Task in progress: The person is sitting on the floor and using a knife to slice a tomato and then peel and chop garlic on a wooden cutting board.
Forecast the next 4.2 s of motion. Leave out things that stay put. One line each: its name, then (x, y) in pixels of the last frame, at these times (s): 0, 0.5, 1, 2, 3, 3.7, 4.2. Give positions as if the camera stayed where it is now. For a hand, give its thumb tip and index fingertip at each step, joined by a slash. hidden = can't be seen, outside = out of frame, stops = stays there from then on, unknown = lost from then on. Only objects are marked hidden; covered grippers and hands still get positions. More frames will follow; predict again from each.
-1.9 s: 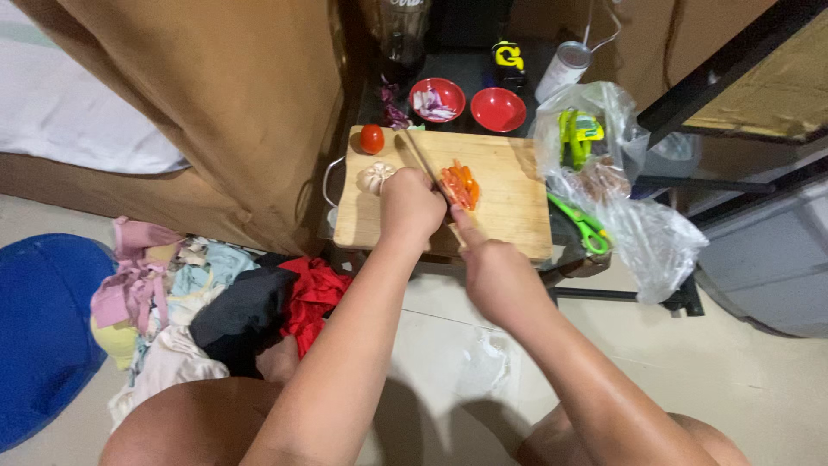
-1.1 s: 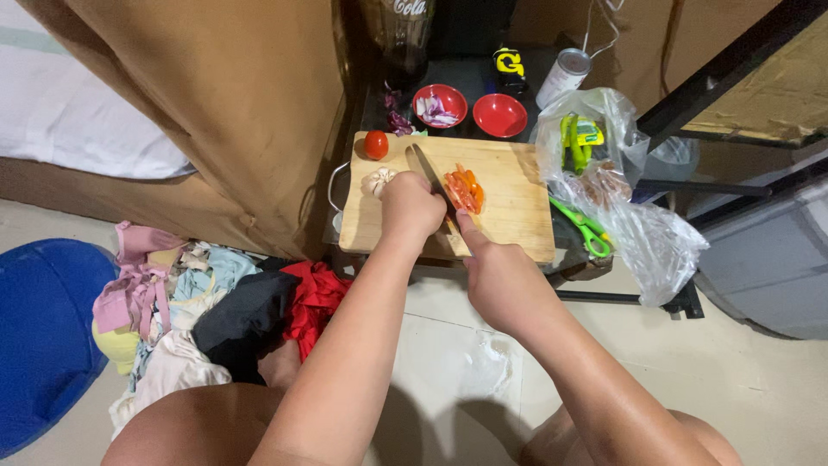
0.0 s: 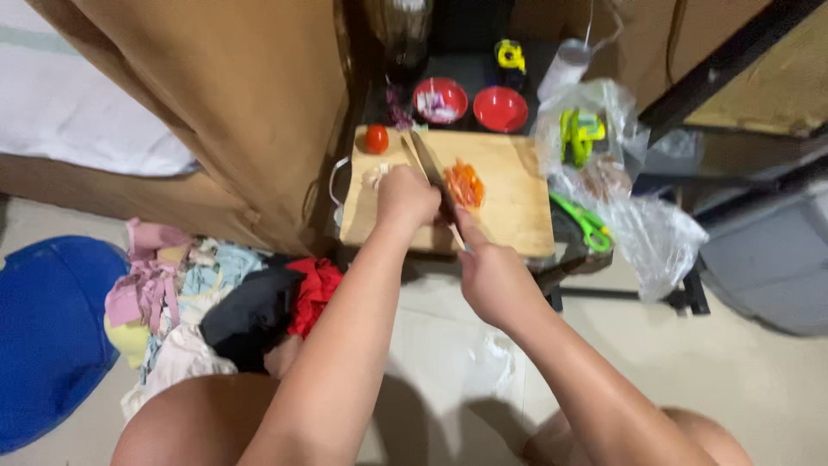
kitchen knife with light blue handle: (436, 177) (434, 194) (437, 176) (470, 210) (452, 201) (454, 188) (456, 191)
small red tomato: (375, 138) (375, 138) (375, 138) (375, 138) (387, 138) (434, 200) (440, 199)
left hand: (431, 193)/(427, 196) (420, 199)/(423, 206) (428, 189)/(429, 195) (453, 183)/(447, 177) (395, 146)/(379, 127) (435, 198)/(428, 190) (440, 184)/(434, 187)
right hand: (466, 260)/(465, 211) (463, 266)/(460, 214) (465, 265)/(466, 216) (511, 273)/(486, 226) (481, 270)/(482, 219) (483, 266)/(482, 212) (493, 276)/(488, 215)

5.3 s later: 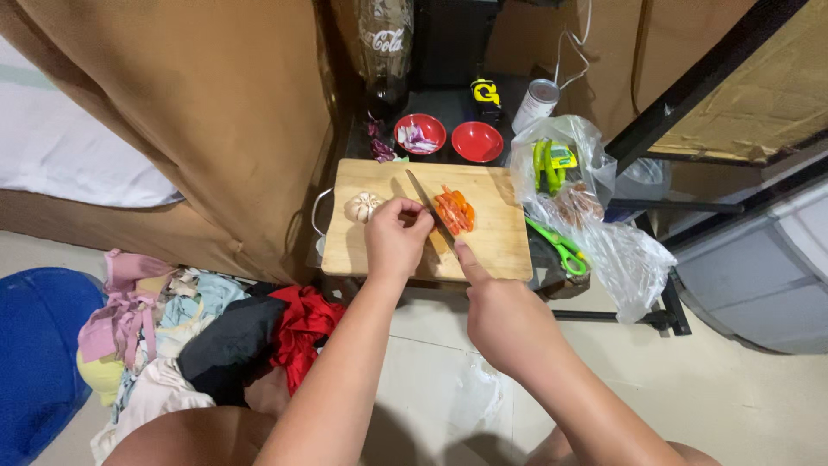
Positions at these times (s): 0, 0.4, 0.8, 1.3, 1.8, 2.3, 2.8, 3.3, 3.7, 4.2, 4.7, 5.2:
kitchen knife with light blue handle: (433, 214) (442, 218) (449, 228) (444, 222) (441, 224) (444, 229) (435, 212) (431, 216) (442, 218) (435, 217) (430, 214) (434, 205)
right hand: (473, 299)/(462, 242) (475, 289)/(471, 236) (482, 298)/(474, 244) (479, 302)/(473, 247) (479, 305)/(473, 250) (482, 317)/(479, 258) (464, 294)/(462, 239) (465, 295)/(456, 242) (466, 282)/(466, 230) (466, 292)/(460, 238) (461, 291)/(456, 239) (459, 281)/(458, 229)

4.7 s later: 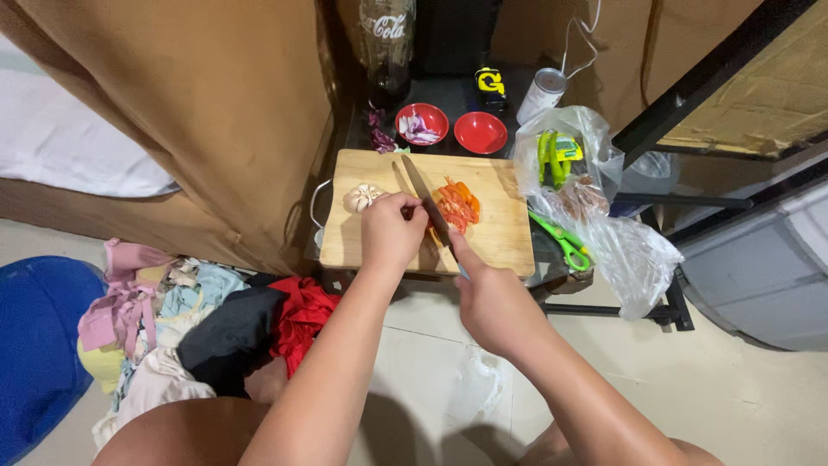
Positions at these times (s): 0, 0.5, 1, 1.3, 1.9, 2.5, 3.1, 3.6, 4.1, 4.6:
right hand: (460, 282)/(456, 229) (459, 272)/(459, 219) (465, 283)/(457, 229) (452, 270)/(449, 219) (461, 275)/(457, 221) (451, 276)/(448, 224) (453, 282)/(448, 227) (442, 271)/(438, 219) (452, 275)/(449, 219) (454, 289)/(447, 232)

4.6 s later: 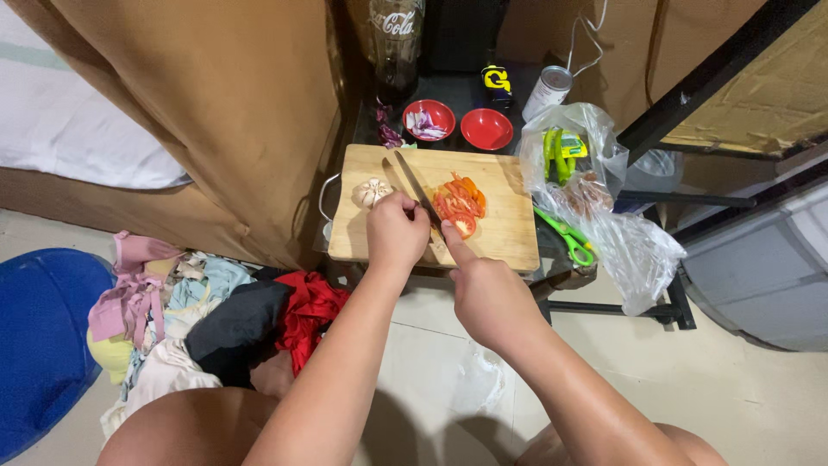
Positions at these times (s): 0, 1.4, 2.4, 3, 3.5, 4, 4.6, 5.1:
right hand: (457, 279)/(450, 224) (455, 264)/(455, 210) (456, 265)/(453, 214) (461, 267)/(454, 216) (455, 265)/(452, 214) (462, 265)/(455, 215) (461, 271)/(457, 222) (459, 259)/(456, 203)

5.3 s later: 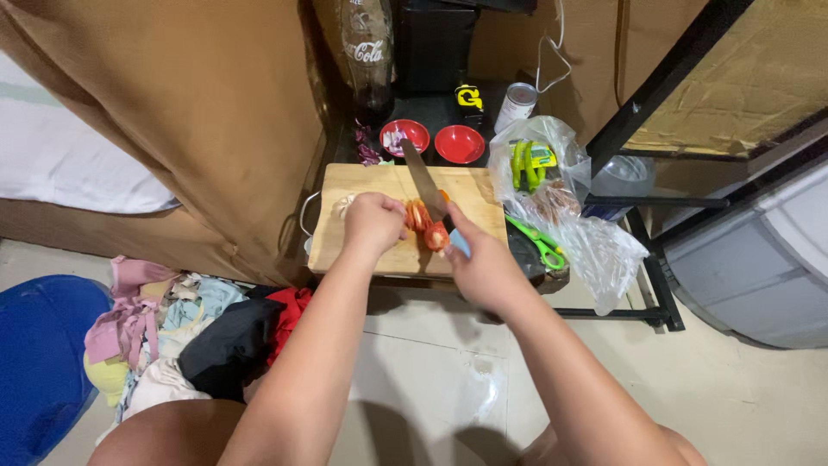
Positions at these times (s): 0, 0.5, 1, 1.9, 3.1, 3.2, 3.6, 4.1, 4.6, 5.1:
kitchen knife with light blue handle: (428, 192) (442, 192) (407, 212) (407, 208) (404, 216) (403, 217) (397, 206) (396, 214) (398, 211) (392, 216)
small red tomato: (436, 238) (438, 238) (392, 224) (399, 224) (396, 229) (396, 228) (392, 226) (392, 230) (396, 232) (386, 230)
left hand: (405, 212)/(406, 214) (439, 243)/(433, 231) (392, 222)/(382, 218) (408, 231)/(396, 216) (406, 232)/(394, 220) (406, 233)/(395, 223) (407, 232)/(397, 223) (405, 235)/(392, 223) (409, 237)/(400, 225) (399, 236)/(392, 227)
right hand: (443, 247)/(448, 196) (462, 252)/(467, 202) (438, 272)/(435, 224) (442, 278)/(434, 231) (439, 283)/(429, 235) (442, 286)/(432, 238) (433, 283)/(428, 235) (433, 280)/(422, 233) stops

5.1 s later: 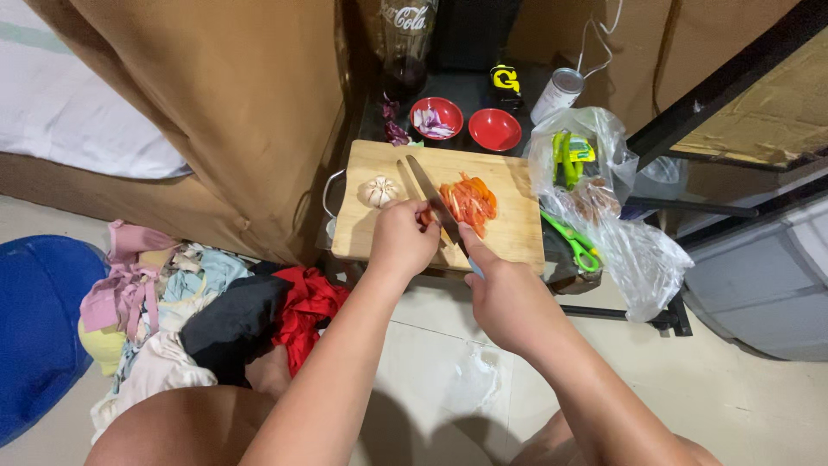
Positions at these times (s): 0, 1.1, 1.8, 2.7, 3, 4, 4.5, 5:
kitchen knife with light blue handle: (437, 203) (435, 208) (436, 204) (433, 209) (431, 211) (429, 211) (422, 196) (423, 197)
left hand: (435, 223)/(427, 212) (432, 220)/(424, 214) (423, 212)/(423, 207) stops
right hand: (472, 279)/(464, 227) (469, 285)/(461, 230) (464, 283)/(463, 229) (471, 282)/(461, 230) (468, 286)/(459, 232) (466, 283)/(460, 231) (451, 281)/(449, 226) (455, 278)/(450, 223)

